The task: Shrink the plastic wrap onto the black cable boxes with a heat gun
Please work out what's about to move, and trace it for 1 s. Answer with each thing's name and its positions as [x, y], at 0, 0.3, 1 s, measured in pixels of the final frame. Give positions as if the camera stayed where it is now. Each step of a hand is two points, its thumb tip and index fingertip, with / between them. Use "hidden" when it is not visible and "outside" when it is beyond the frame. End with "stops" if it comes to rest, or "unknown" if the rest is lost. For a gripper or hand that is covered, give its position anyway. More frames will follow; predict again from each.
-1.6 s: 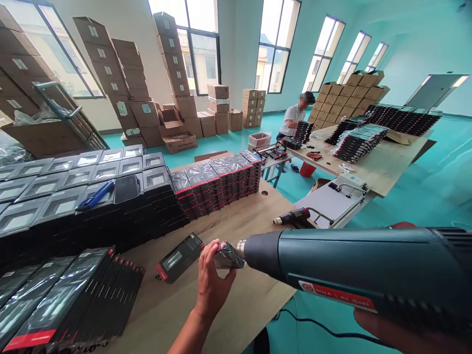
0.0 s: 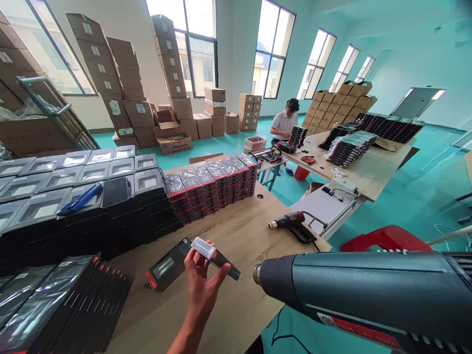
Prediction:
plastic-wrapped black and red cable box: [216, 259] [215, 257] [196, 274]
left hand: [225, 263]/[202, 247] [207, 247]/[202, 250] [186, 264]/[192, 242]

